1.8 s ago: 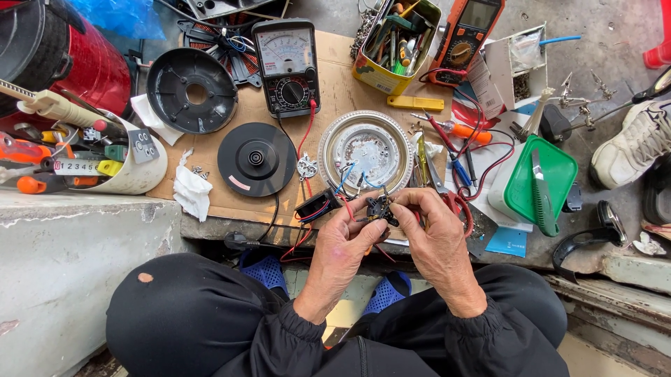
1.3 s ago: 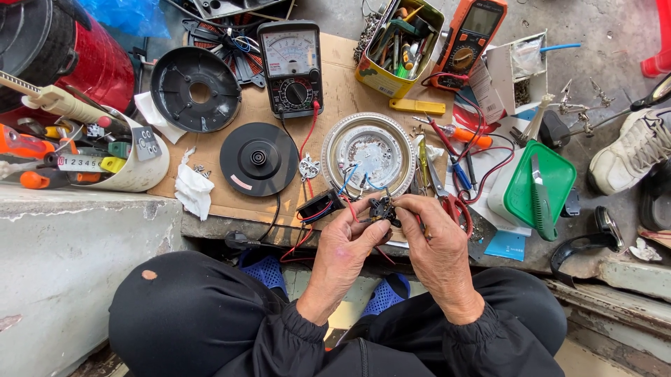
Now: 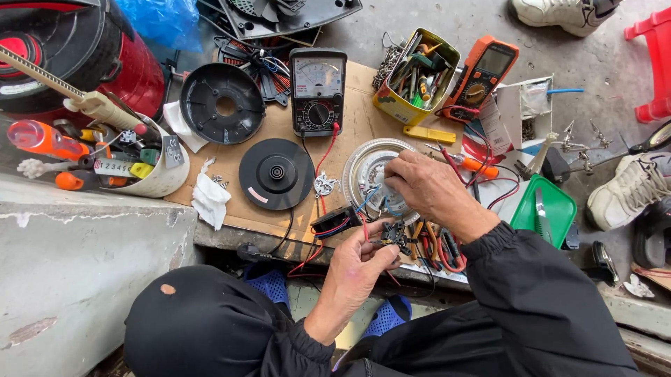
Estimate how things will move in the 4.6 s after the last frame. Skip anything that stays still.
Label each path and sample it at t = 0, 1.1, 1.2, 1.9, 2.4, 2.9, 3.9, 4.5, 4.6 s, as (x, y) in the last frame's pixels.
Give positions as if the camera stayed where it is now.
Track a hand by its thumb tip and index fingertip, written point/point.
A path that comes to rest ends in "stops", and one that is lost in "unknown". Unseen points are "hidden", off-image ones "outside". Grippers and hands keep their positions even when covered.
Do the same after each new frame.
left hand: (394, 252)/(392, 223) (402, 246)/(393, 215) (405, 247)/(394, 214) (406, 250)/(395, 212) (404, 251)/(396, 214) (403, 252)/(394, 219) (391, 235)/(390, 239) (393, 239)/(391, 225) (393, 239)/(391, 224)
right hand: (391, 182)/(391, 176) (422, 234)/(418, 227) (420, 238)/(414, 231) (414, 244)/(418, 235) (413, 242)/(417, 233) (437, 236)/(431, 228) (325, 175)/(321, 173) (306, 172)/(312, 175) (314, 171)/(320, 169)

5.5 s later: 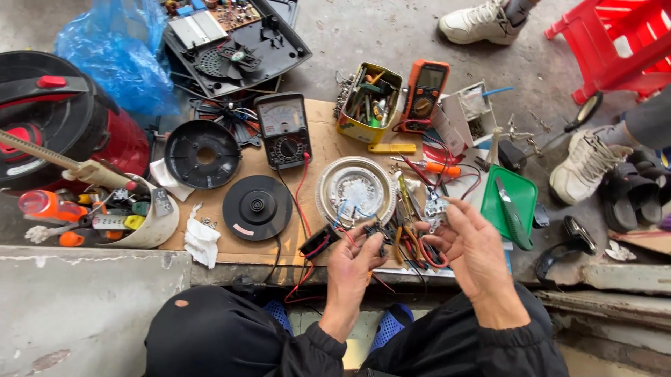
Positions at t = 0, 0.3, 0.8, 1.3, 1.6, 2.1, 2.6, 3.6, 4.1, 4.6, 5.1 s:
small silver metal thermostat plate: (434, 209) (430, 221) (403, 219) (394, 230) (394, 229) (393, 228) (390, 228) (388, 228) (388, 227) (392, 225) (395, 226)
right hand: (453, 211)/(446, 200) (450, 225)/(433, 218) (422, 224)/(426, 228) (405, 241)/(409, 237) (409, 246)/(411, 220) (390, 246)/(396, 211) (387, 246)/(387, 212) (382, 243)/(387, 214) (383, 243)/(386, 216) (386, 242)/(392, 213) (385, 241)/(395, 215)

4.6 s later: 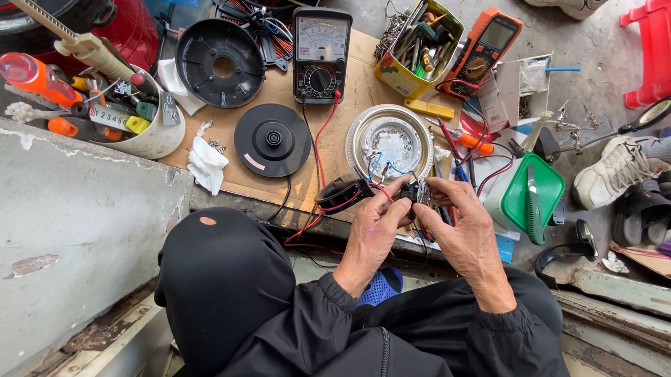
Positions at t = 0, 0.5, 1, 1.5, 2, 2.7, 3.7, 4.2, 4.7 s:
black round kettle connector with wires: (409, 193) (410, 192) (410, 191) (410, 191) (407, 191) (395, 192) (389, 198) (398, 197) (399, 167)
small silver metal thermostat plate: (421, 192) (425, 192) (426, 190) (424, 190) (421, 195) (402, 192) (395, 198) (404, 197) hidden
left hand: (409, 203)/(410, 177) (406, 203)/(408, 178) (404, 205)/(406, 178) (405, 205)/(404, 179) (413, 195)/(409, 179) (400, 191)/(393, 180) (395, 211)/(383, 180) (404, 203)/(391, 189) (398, 185)/(416, 159)
right hand: (413, 208)/(427, 178) (412, 206)/(430, 181) (416, 201)/(435, 182) (412, 202)/(429, 184) (407, 203)/(423, 184) (421, 191)/(410, 180) (404, 194)/(397, 182) (406, 182)/(401, 181) (418, 148)/(408, 173)

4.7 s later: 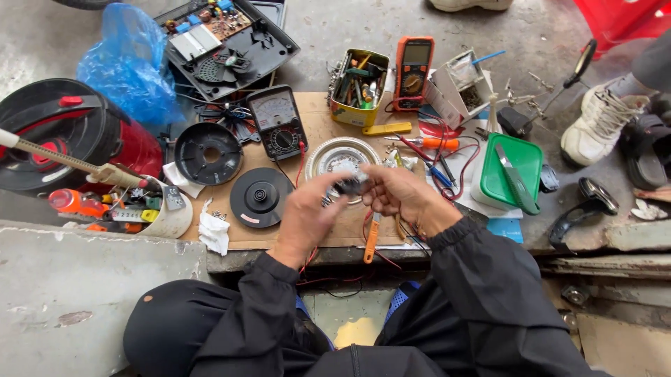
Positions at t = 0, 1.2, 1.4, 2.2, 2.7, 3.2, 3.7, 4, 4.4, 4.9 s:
black round kettle connector with wires: (347, 186) (323, 169) (324, 168) (319, 170) (315, 172) (314, 172) (315, 174) stops
orange-handled needle-nose pliers: hidden (439, 175) (413, 170) (350, 214) (338, 210) (338, 204) (342, 204) (342, 205) (342, 208) (345, 233)
left hand: (348, 201)/(351, 176) (319, 163)/(320, 162) (318, 162)/(320, 160) (309, 164)/(313, 166) (307, 168)/(312, 168) (306, 168)/(309, 165) (307, 171)/(311, 168) (307, 172)/(310, 169) (307, 170)/(311, 168) (314, 176)/(314, 169)
right hand: (361, 166)/(364, 189) (446, 167)/(435, 161) (399, 174)/(389, 168) (348, 216)/(338, 236) (339, 210)/(326, 220) (342, 205)/(331, 213) (343, 202)/(339, 213) (343, 204)/(340, 216) (345, 207)/(343, 219) (342, 239)/(335, 256)

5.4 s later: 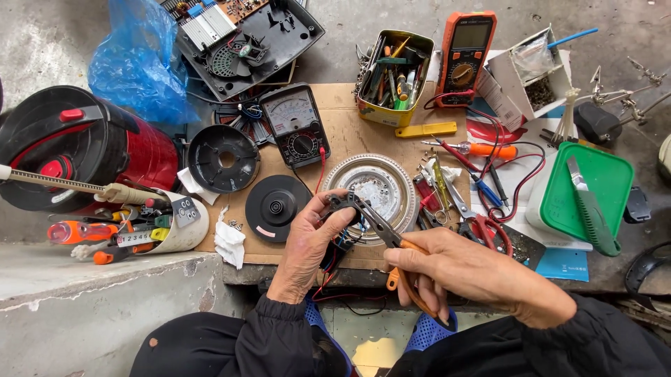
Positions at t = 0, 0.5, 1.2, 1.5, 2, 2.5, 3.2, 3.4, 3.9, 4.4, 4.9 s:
black round kettle connector with wires: (343, 208) (349, 211) (354, 214) (357, 213) (359, 216) (360, 218) (343, 213) (343, 219) (340, 221) (341, 217) (340, 213)
orange-handled needle-nose pliers: (396, 243) (400, 234) (407, 227) (412, 225) (415, 227) (418, 227) (431, 280) (402, 303) (382, 302) (364, 280) (368, 275)
black plastic switch housing with red wires: (334, 254) hidden hidden hidden hidden hidden (342, 259) (359, 260) stops
left hand: (349, 218)/(349, 194) (358, 221)/(361, 197) (366, 226)/(364, 200) (368, 227)/(366, 200) (369, 229)/(368, 202) (369, 233)/(370, 205) (342, 210)/(341, 192) (333, 214)/(341, 207) (328, 222)/(335, 209) (331, 219)/(335, 200) (329, 216)/(331, 201)
right hand: (391, 256)/(407, 292) (395, 248)/(395, 281) (402, 233)/(408, 269) (408, 231)/(417, 265) (406, 241)/(444, 273) (409, 237)/(452, 272) (434, 298)/(440, 325) (408, 315)/(385, 316) (386, 308)/(365, 313) (369, 285)/(346, 286) (373, 282)/(351, 288)

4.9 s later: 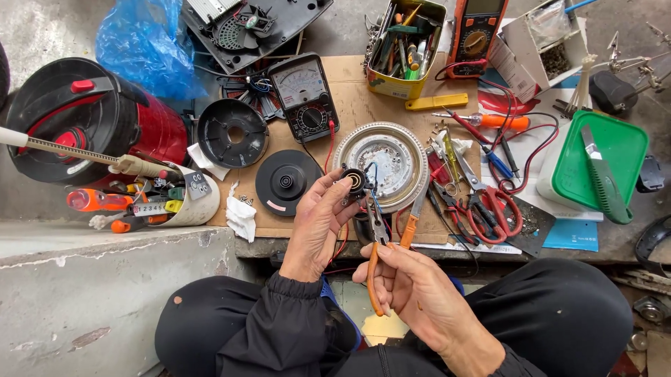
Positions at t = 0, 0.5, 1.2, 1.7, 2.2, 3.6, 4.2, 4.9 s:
orange-handled needle-nose pliers: (383, 241) (382, 236) (380, 234) (377, 235) (388, 248) (384, 251) (374, 260) (390, 251)
left hand: (343, 185)/(343, 172) (340, 180)/(348, 173) (339, 181)/(347, 176) (334, 181)/(343, 177) (333, 183)/(338, 176) (327, 181)/(345, 167) stops
right hand: (388, 247)/(366, 254) (390, 245)/(367, 251) (389, 243)/(367, 249) (388, 244)/(367, 250) (393, 253)/(371, 264) (387, 260)/(369, 269) (377, 271)/(359, 278) (393, 259)/(376, 269)

